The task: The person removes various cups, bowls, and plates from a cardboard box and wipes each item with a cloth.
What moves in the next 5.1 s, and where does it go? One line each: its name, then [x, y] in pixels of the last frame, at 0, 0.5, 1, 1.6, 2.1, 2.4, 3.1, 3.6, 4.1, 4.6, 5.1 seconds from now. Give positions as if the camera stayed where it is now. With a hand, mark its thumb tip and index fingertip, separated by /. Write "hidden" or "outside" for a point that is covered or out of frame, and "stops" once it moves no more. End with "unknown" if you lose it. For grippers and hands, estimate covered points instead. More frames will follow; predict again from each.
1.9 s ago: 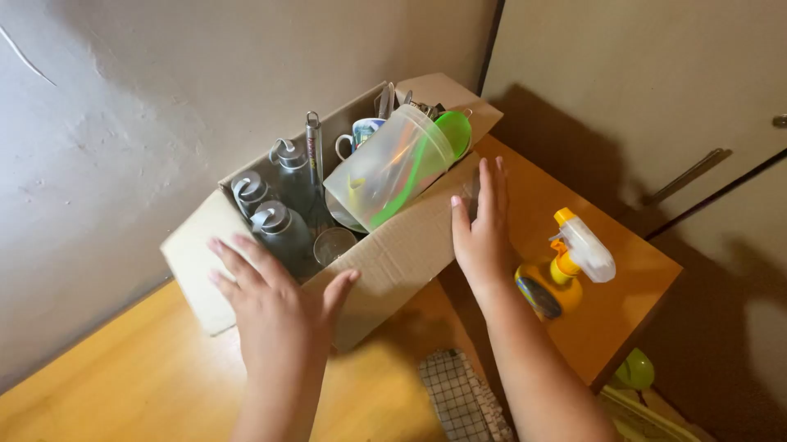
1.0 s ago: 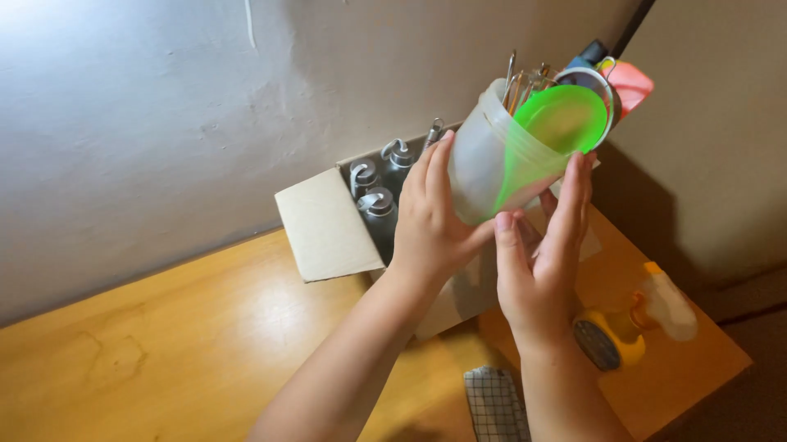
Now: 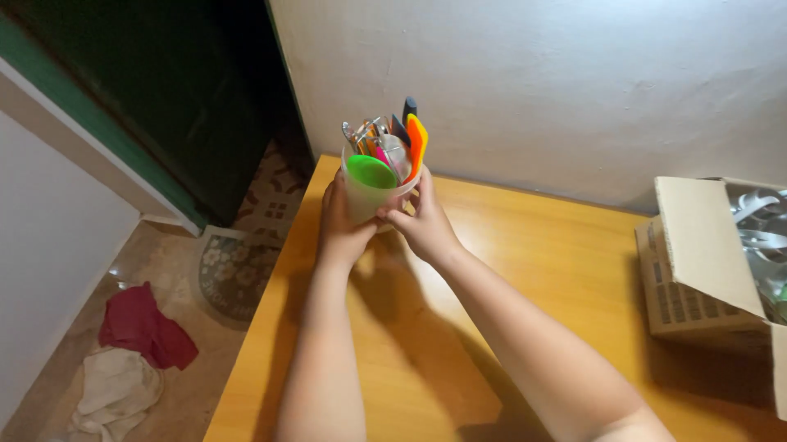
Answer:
metal whisk: outside outside outside outside [561, 284] [319, 296] [329, 243] [322, 236] [324, 244] stops
clear bottle with silver cap: [753, 209] [753, 209] [753, 209] [753, 209] [753, 209] [753, 209] [753, 209] [753, 209] [753, 209] [734, 207] outside
frosted bottle with logo and silver cap: [769, 252] [769, 252] [769, 252] [769, 252] [769, 252] [769, 252] [769, 252] [769, 252] [769, 252] [757, 255] outside
left hand: [388, 219]/[354, 164] [389, 216]/[363, 172] [562, 253]/[561, 211] outside [516, 316]/[522, 291] [318, 337]/[311, 313] [334, 273]/[315, 261] [347, 274]/[297, 235] [730, 241]/[743, 223] [731, 214]/[727, 189] outside
right hand: [377, 213]/[413, 152] [380, 208]/[409, 151] outside outside [538, 361]/[546, 352] [351, 395]/[321, 364] [362, 340]/[362, 310] [569, 345]/[561, 309] outside [750, 261]/[761, 238] outside

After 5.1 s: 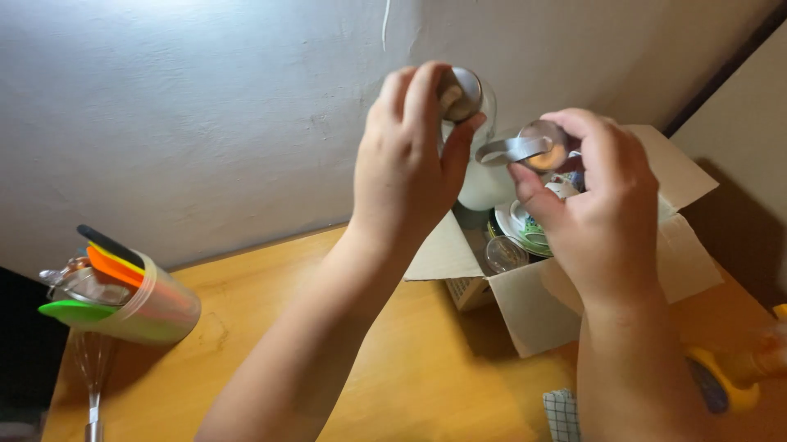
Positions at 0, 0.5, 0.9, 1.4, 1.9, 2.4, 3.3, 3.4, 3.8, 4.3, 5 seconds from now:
clear bottle with silver cap: [467, 123] [187, 223] [197, 247] stops
frosted bottle with logo and silver cap: [535, 160] [267, 237] [243, 253] [245, 250] [241, 240] stops
frosted bottle with silver cap: [489, 169] [489, 169] [489, 169] [489, 169] [489, 169] [482, 187] [275, 246] [235, 276] [195, 304] [195, 311] [195, 311]
clear drinking glass: [505, 255] [505, 255] [505, 255] [505, 255] [505, 255] [505, 255] [505, 255] [505, 255] [505, 255] [505, 255] [491, 247]
left hand: [476, 115]/[449, 69] [196, 210]/[157, 191] [207, 239]/[177, 233] [204, 240]/[171, 228] [405, 201]/[381, 164] [502, 185]/[499, 157] [276, 252]/[242, 193] [234, 290]/[194, 237] [202, 300]/[163, 265] [277, 260]/[246, 223] [483, 238]/[480, 234]
right hand: [514, 170]/[549, 121] [269, 213]/[274, 178] [229, 237]/[238, 209] [230, 241]/[242, 193] [428, 224]/[428, 169] [541, 201]/[547, 174] [274, 270]/[286, 209] [249, 300]/[238, 254] [187, 322]/[189, 289] [380, 293]/[370, 272] [526, 239]/[520, 241]

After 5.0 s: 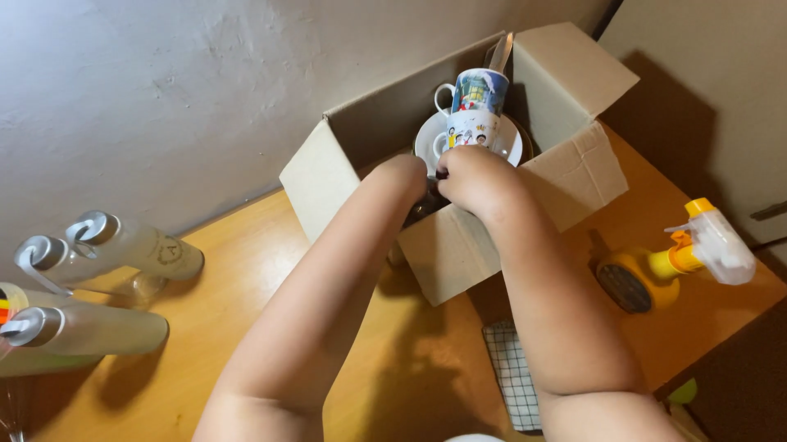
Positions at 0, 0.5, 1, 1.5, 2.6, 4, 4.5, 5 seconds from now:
clear drinking glass: [427, 196] [377, 163] [189, 309] [180, 309] [175, 314] stops
white mug with cartoon figures: [471, 133] [471, 133] [471, 133] [471, 133] [472, 134] [396, 168] [219, 303] [234, 365]
blue patterned mug with cutlery: [480, 92] [480, 92] [480, 92] [480, 92] [478, 96] [427, 111] [245, 214] [277, 323]
left hand: [415, 190]/[413, 185] [334, 156]/[338, 152] [164, 356]/[165, 310] [167, 368]/[178, 358] [513, 146]/[455, 139] [441, 187]/[381, 148] [277, 332]/[178, 285] [270, 387]/[202, 344]
right hand: [448, 185]/[445, 187] [357, 251]/[357, 131] [193, 333]/[197, 268] [181, 335]/[180, 275] [459, 104]/[503, 114] [385, 142]/[475, 79] [240, 269]/[313, 146] [261, 356]/[301, 282]

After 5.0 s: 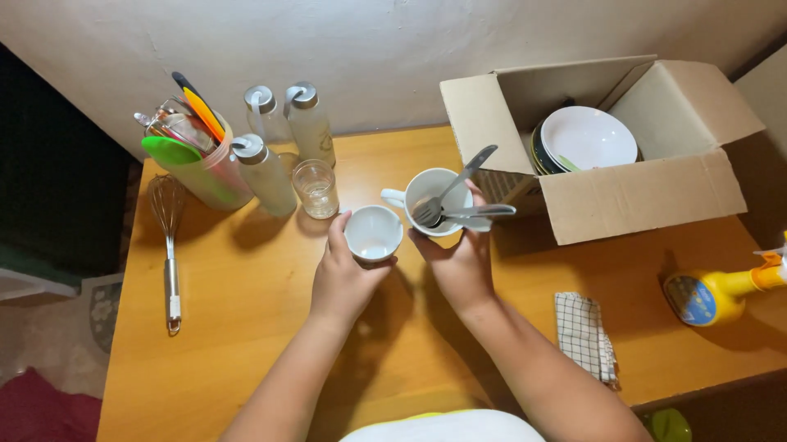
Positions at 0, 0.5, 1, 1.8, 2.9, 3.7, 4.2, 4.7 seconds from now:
white mug with cartoon figures: [373, 236] [375, 230] [380, 174] [369, 141] stops
blue patterned mug with cutlery: [439, 205] [433, 208] [433, 157] [414, 121] stops
metal fork: hidden hidden hidden hidden hidden [595, 100] [442, 69] [418, 111]
left hand: [393, 263]/[348, 213] [387, 253]/[350, 209] [396, 193]/[353, 155] [406, 202]/[361, 157] [545, 106]/[544, 109] [538, 116]/[534, 122] [385, 157]/[384, 134] [372, 154]/[375, 145]
right hand: [404, 233]/[463, 182] [402, 221]/[449, 186] [408, 172]/[442, 161] [407, 193]/[444, 170] [628, 136]/[633, 163] [672, 101]/[655, 80] [468, 54]/[464, 54] [426, 95]/[429, 97]

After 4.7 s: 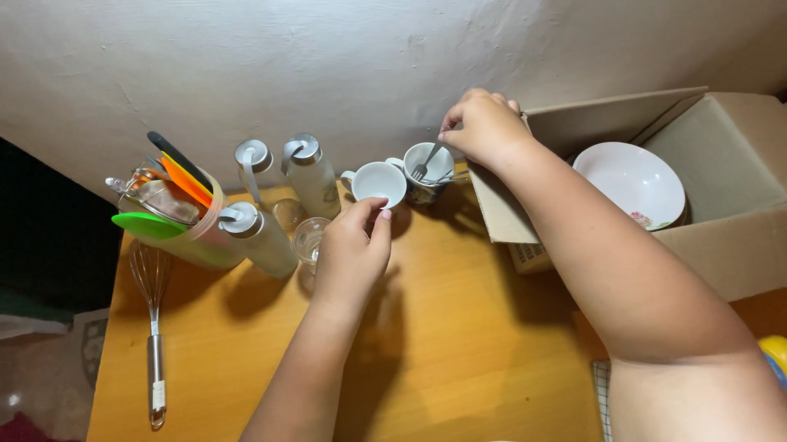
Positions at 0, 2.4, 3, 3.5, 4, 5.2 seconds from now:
metal fork: [433, 152] hidden hidden hidden hidden [455, 166]
stack of bowls and plates: [628, 188] [656, 153] [703, 132] [752, 135] [677, 163] [422, 341]
left hand: [386, 216]/[389, 202] [582, 142]/[563, 150] [633, 114]/[605, 112] [654, 101]/[634, 117] unknown
right hand: [443, 135]/[445, 136] [690, 163]/[707, 157] [731, 132]/[744, 126] unknown

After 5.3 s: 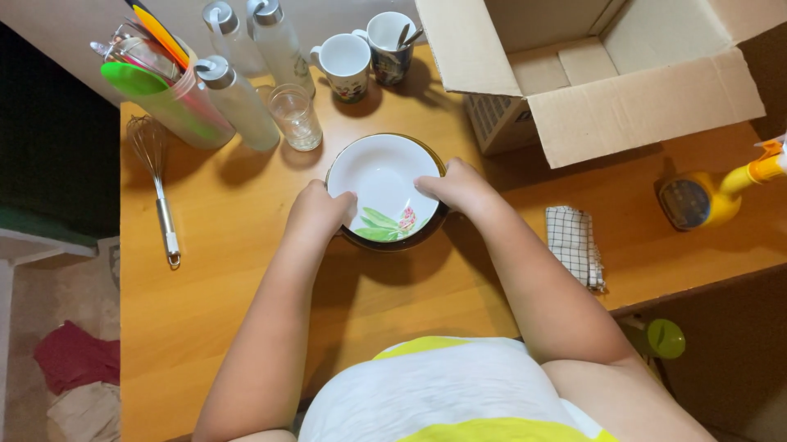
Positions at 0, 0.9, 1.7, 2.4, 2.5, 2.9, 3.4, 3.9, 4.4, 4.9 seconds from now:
stack of bowls and plates: [385, 190] [402, 181] [467, 120] [466, 116] [466, 116] [466, 116] [466, 116] [466, 116] [466, 116] [484, 88]
open cardboard box: [584, 74] [639, 61] [639, 40] stops
checkered cloth: [574, 247] [574, 247] [556, 235] [541, 226] [507, 232] [429, 188] [440, 173] [437, 175] [511, 140] [502, 140]
left hand: [353, 198]/[329, 194] [353, 193]/[336, 191] [421, 138]/[399, 140] [370, 195]/[364, 175] [372, 197]/[361, 171] [373, 196]/[365, 171] [375, 195]/[366, 171] [373, 195]/[365, 170] [431, 106]/[403, 92] [427, 105]/[409, 87]
right hand: [418, 191]/[441, 183] [504, 105]/[529, 85] [508, 122]/[514, 122] [538, 240]/[547, 209] [510, 240]/[509, 207] [437, 197]/[436, 174] [449, 182]/[457, 157] [448, 181]/[458, 159] [513, 137]/[522, 108] [500, 141]/[518, 98]

